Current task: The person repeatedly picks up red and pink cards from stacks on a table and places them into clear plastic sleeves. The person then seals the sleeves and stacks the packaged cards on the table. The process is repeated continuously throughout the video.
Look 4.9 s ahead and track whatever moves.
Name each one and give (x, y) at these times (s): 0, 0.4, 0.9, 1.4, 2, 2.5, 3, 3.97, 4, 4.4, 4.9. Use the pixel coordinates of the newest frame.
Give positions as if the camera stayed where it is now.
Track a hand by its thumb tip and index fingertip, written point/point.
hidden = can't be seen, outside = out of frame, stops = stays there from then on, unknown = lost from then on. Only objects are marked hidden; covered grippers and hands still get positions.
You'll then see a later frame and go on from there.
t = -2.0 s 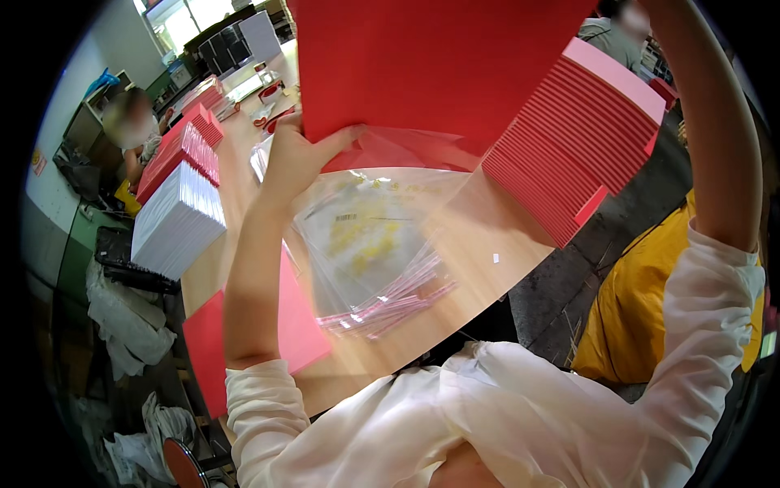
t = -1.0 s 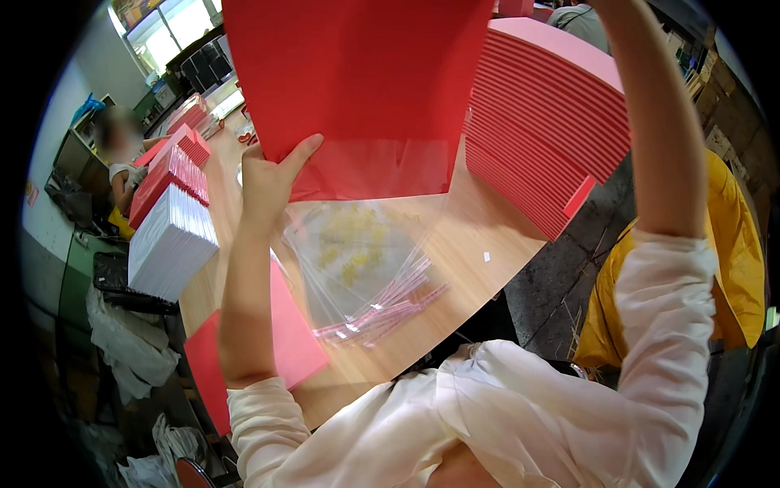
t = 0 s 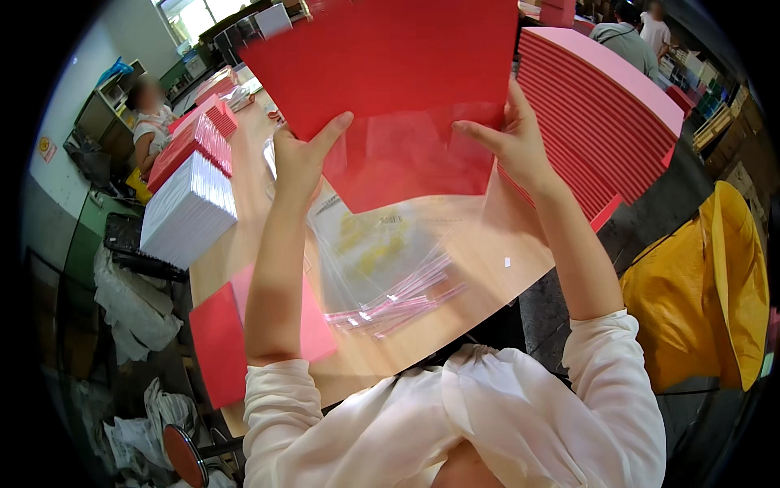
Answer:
red card bundle: (396, 91) (413, 211) (413, 167) (422, 247) (420, 250) (418, 252) (418, 255) (418, 256) (418, 256) (414, 254) (411, 248)
clear plastic sleeve: (408, 159) (413, 205) (413, 167) (422, 247) (420, 250) (418, 252) (418, 255) (418, 256) (418, 256) (414, 254) (411, 248)
thin adhesive backing strip: hidden hidden hidden (466, 299) (470, 296) (468, 296) (495, 282) hidden hidden hidden hidden
left hand: (344, 117)/(333, 98) (353, 133)/(352, 117) (304, 207)/(306, 198) (421, 321)/(416, 305) (419, 327)/(399, 304) (414, 331)/(400, 307) (403, 329)/(397, 327) (388, 329)/(383, 328) (388, 329)/(383, 328) (386, 320)/(380, 319) (431, 318)/(411, 283)
right hand: (457, 123)/(476, 60) (441, 149)/(439, 85) (418, 109)/(418, 81) (461, 277)/(460, 277) (430, 330)/(428, 323) (428, 331)/(430, 324) (526, 267)/(525, 266) (494, 286)/(496, 279) (493, 285)/(496, 279) (485, 277)/(491, 274) (455, 321)/(449, 273)

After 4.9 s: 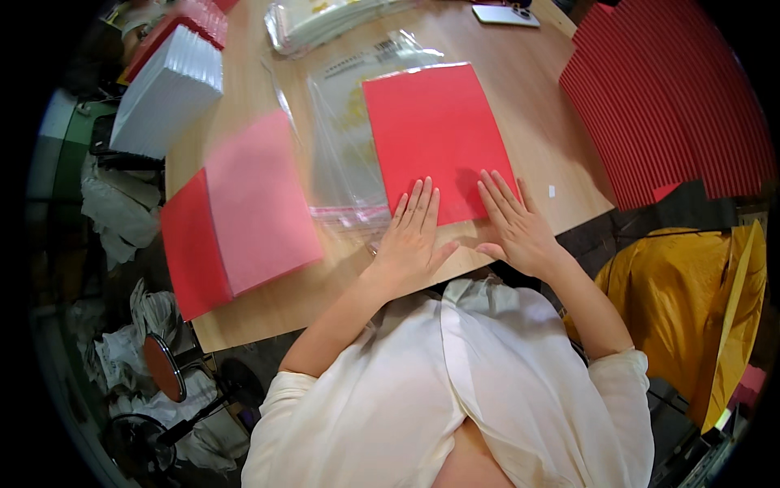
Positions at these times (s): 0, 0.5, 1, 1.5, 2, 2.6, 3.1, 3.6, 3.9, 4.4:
red card bundle: (439, 140) (440, 137) (261, 156) (175, 264) (189, 245) stops
clear plastic sleeve: (439, 140) (440, 137) (261, 156) (175, 264) (189, 245) stops
left hand: (449, 236)/(432, 186) (399, 140)/(395, 132) (229, 184)/(229, 153) (168, 275)/(167, 262) (177, 266)/(168, 265) (559, 80)/(587, 45) unknown
right hand: (477, 246)/(484, 184) (478, 241)/(487, 185) (554, 199)/(554, 158) (526, 182)/(520, 153) (588, 158)/(591, 122) unknown

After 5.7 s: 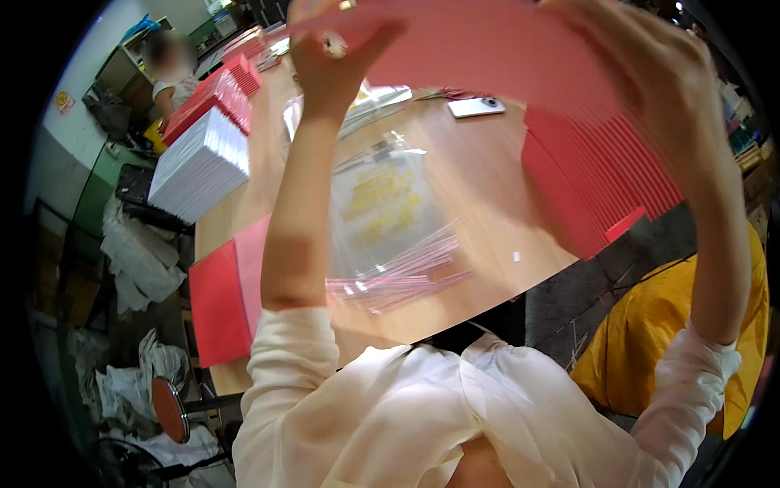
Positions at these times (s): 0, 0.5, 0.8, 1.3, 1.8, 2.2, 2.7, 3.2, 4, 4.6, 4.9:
pink card bundle: (487, 49) (384, 238) (395, 228) (407, 223) (469, 234) (511, 272) (478, 294) (473, 272) (474, 270) stops
clear plastic sleeve: (385, 213) (385, 213) (385, 213) (385, 213) (385, 213) (363, 210) (370, 200) (368, 207) stops
left hand: (398, 35)/outside (351, 243)/(348, 236) (354, 242)/(351, 235) (352, 239)/(348, 233) (377, 204)/(372, 197) (389, 253)/(387, 245) (383, 241)/(381, 239) (382, 262)/(378, 257) (388, 273)/(384, 261) stops
right hand: (578, 32)/(571, 9) (421, 219)/(417, 211) (475, 212)/(457, 182) (467, 224)/(464, 208) (538, 244)/(534, 233) (568, 295)/(565, 285) (541, 303)/(535, 297) (528, 294)/(523, 292) stops

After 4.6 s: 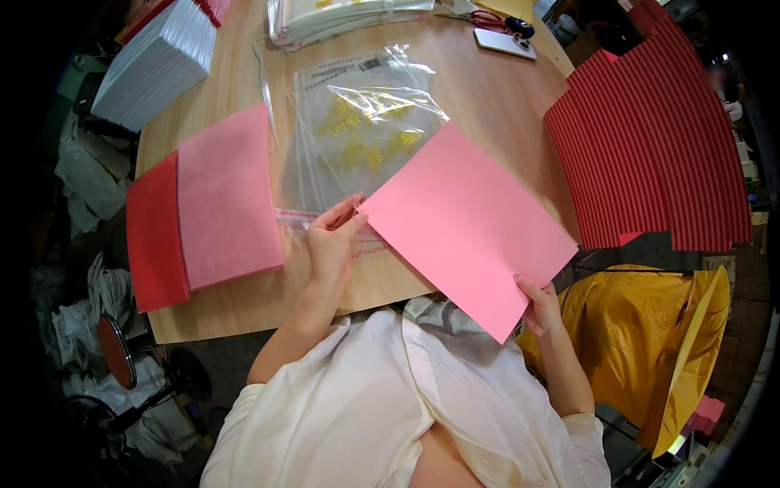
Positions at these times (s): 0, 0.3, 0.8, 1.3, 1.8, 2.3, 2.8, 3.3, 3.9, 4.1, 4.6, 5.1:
pink card bundle: (467, 226) (469, 224) (468, 226) (469, 235) (470, 240) (469, 232) (453, 222) (511, 155) (475, 25) (464, 69) (463, 78) (413, 149)
clear plastic sleeve: (372, 132) (372, 129) (366, 132) (373, 134) (371, 140) (365, 143) (365, 141) (422, 118) (509, 106) (505, 62) (480, 76) (415, 152)
left hand: (364, 214)/(357, 195) (363, 212)/(356, 195) (350, 202)/(352, 195) (352, 202)/(353, 202) (348, 199)/(360, 202) (355, 202)/(368, 207) (410, 237)/(414, 233) (452, 188)/(446, 117) (397, 78)/(390, 64) (386, 64)/(380, 49) (345, 73)/(326, 56) (391, 231)/(389, 220)
right hand: (520, 277)/(518, 266) (523, 276)/(520, 265) (520, 280)/(518, 269) (524, 284)/(521, 275) (526, 287)/(523, 277) (527, 283)/(523, 274) (511, 266)/(505, 256) (582, 173)/(572, 167) (574, 139)/(606, 47) (527, 122)/(533, 73) (560, 92)/(553, 74) (424, 232)/(410, 242)

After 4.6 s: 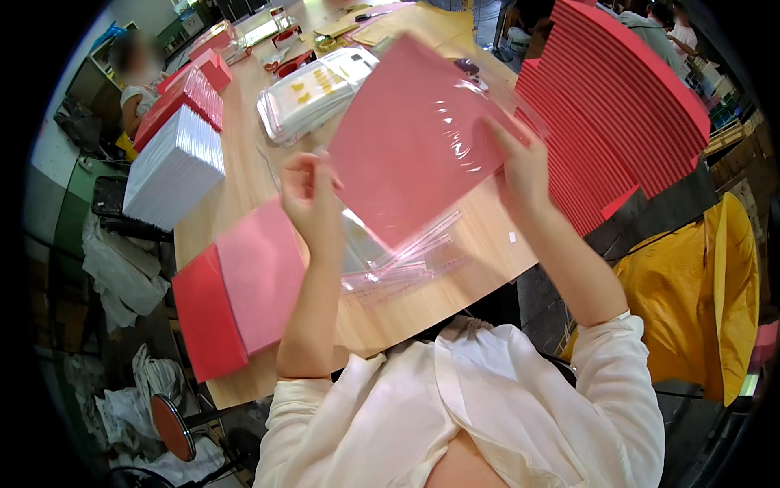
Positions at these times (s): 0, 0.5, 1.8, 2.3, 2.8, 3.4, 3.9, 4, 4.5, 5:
pink card bundle: (417, 140) (404, 205) (406, 211) (401, 220) (399, 220) (393, 216) (393, 211) (393, 212) (390, 207) (282, 237)
clear plastic sleeve: (417, 140) (404, 205) (406, 211) (401, 220) (399, 220) (393, 216) (393, 211) (393, 212) (390, 207) (282, 237)
left hand: (336, 162)/(320, 152) (407, 274)/(405, 266) (409, 292)/(407, 289) (373, 295)/(365, 295) (371, 294)/(363, 297) (372, 277)/(352, 255) (396, 242)/(366, 220) (355, 201)/(340, 189) (364, 194)/(357, 183) (252, 255)/(245, 238)
right hand: (487, 121)/(480, 108) (432, 267)/(424, 278) (423, 289)/(425, 283) (584, 266)/(586, 266) (485, 263)/(489, 252) (468, 240)/(477, 212) (439, 283)/(437, 233) (438, 283)/(436, 235) (437, 278)/(437, 234) (479, 246)/(478, 203)

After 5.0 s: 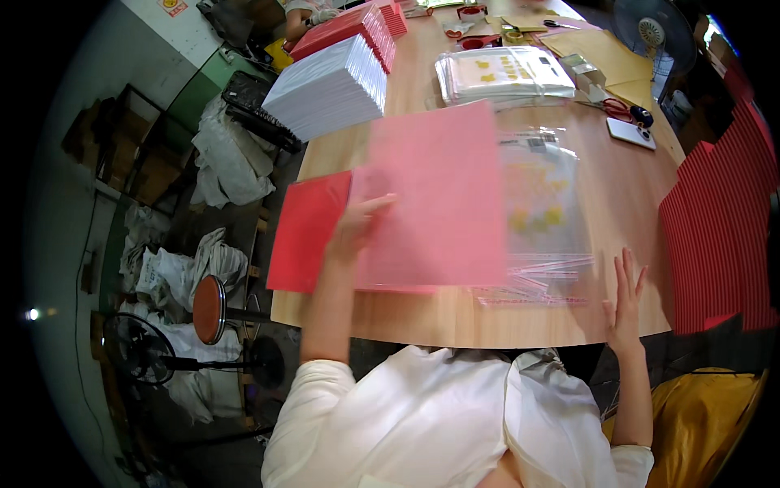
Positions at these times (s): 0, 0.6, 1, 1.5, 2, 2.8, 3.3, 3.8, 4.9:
pink card bundle: (433, 198) (381, 226) (429, 197) stops
clear plastic sleeve: (433, 198) (381, 226) (429, 197) stops
left hand: (390, 200)/(388, 181) (346, 226)/(339, 199) (482, 205)/(491, 171) (738, 181)/(759, 150) unknown
right hand: (603, 297)/(620, 257) (694, 244)/(705, 212) unknown

